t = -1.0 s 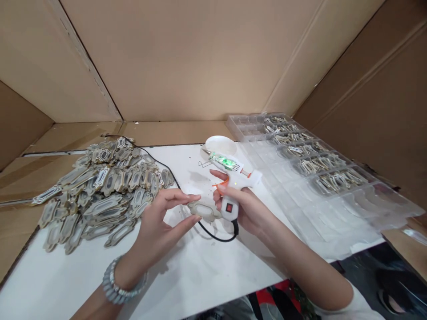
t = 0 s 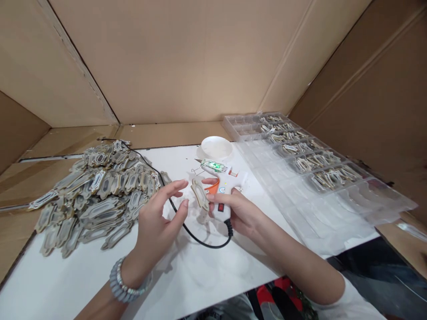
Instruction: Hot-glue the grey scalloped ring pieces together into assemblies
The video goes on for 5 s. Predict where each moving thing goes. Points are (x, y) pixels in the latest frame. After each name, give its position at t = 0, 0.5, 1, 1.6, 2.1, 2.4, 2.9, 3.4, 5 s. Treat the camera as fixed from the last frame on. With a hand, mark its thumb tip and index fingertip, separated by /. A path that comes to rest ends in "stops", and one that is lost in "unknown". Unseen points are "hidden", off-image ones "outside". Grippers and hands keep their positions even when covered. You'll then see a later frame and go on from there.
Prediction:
white hot glue gun: (223, 179) (223, 181) (223, 181) (251, 174) (208, 214) (207, 213) (208, 213) (209, 214) (251, 164)
grey scalloped ring assembly: (199, 194) (200, 195) (198, 196) (151, 182) (153, 186) (155, 188) (154, 189) (155, 189) hidden
left hand: (186, 200)/(184, 184) (203, 210)/(193, 193) (201, 208)/(184, 200) (154, 191)/(125, 192) (157, 196)/(135, 207) (158, 197)/(138, 210) (156, 193)/(152, 197) (157, 194)/(153, 197) unknown
right hand: (204, 196)/(200, 184) (202, 198)/(204, 184) (198, 202)/(202, 190) (231, 171)/(232, 169) (210, 198)/(206, 208) (209, 199)/(207, 209) (210, 201)/(210, 211) (210, 203)/(211, 212) (235, 169)/(241, 179)

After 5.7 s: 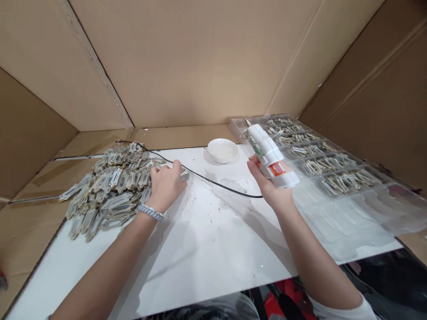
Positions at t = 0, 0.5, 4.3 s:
left hand: (182, 180)/(181, 172) (128, 180)/(117, 171) (113, 187)/(109, 191)

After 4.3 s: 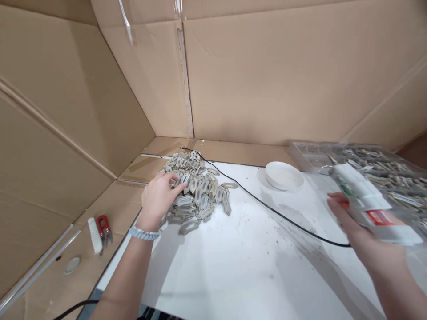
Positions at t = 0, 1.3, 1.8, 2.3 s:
white hot glue gun: hidden (362, 199) (360, 197) (318, 254)
left hand: (183, 182)/(177, 185) (232, 208)/(218, 227) unknown

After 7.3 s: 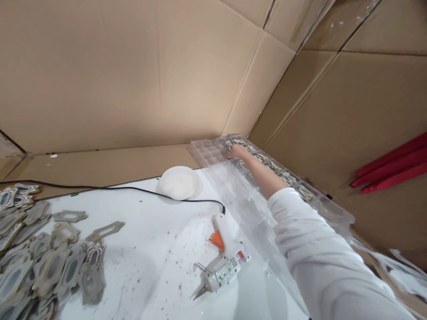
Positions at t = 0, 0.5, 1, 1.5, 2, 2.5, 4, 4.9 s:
handful of grey scalloped ring pieces: (230, 149) (234, 145) outside hidden outside outside outside outside
right hand: (226, 155)/(228, 152) (221, 140)/(219, 144) outside outside outside outside outside outside

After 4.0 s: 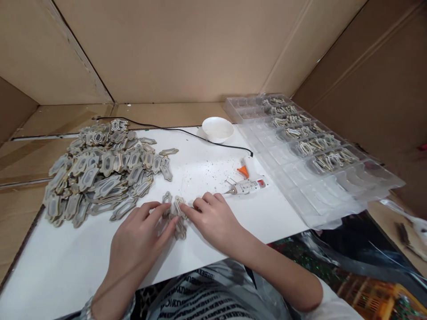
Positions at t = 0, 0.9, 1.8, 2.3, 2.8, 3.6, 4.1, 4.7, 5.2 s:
small white bowl: (217, 130) (217, 130) (195, 138) (191, 161) stops
handful of grey scalloped ring pieces: (175, 214) (181, 208) (184, 209) (185, 215) stops
small clear plastic inserts: hidden hidden hidden hidden hidden hidden (193, 145) (188, 135) (218, 148)
left hand: (171, 215)/(168, 206) (182, 217)/(184, 206) (189, 225)/(200, 207) (249, 241)/(259, 230) (312, 250)/(308, 245) (173, 237)/(180, 228) (176, 235)/(186, 216) (193, 147)/(188, 141) (162, 189)/(163, 183)
right hand: (191, 214)/(182, 206) (202, 228)/(205, 219) (209, 151)/(210, 155) (186, 141)/(190, 141) (218, 40)/(215, 55) (190, 159)/(190, 161) (192, 145)/(190, 148) (180, 136)/(185, 135) (215, 147)/(220, 148)

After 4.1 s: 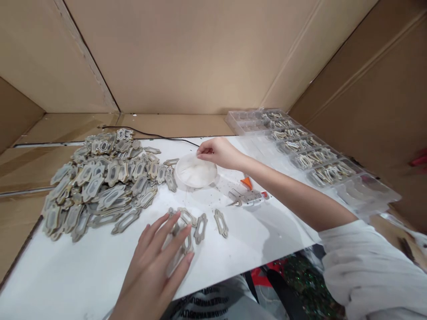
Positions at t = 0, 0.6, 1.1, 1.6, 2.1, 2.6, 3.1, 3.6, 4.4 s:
small clear plastic inserts: (199, 156) (197, 147) (229, 162) (223, 170) (220, 175) (220, 176) (201, 199) (199, 198) (213, 187)
left hand: (182, 250)/(192, 229) (202, 159)/(196, 153) (170, 200)/(169, 194) (171, 216)/(171, 216) (177, 219)/(172, 221) (178, 219)/(175, 218) (201, 209)/(197, 205) (195, 197)/(192, 201) (188, 212)/(189, 217)
right hand: (198, 156)/(196, 159) (189, 148)/(194, 147) (227, 161)/(231, 162) (223, 169)/(224, 171) (223, 176)/(223, 177) (222, 178)/(222, 178) (203, 198)/(203, 197) (200, 203)/(204, 203) (212, 190)/(215, 190)

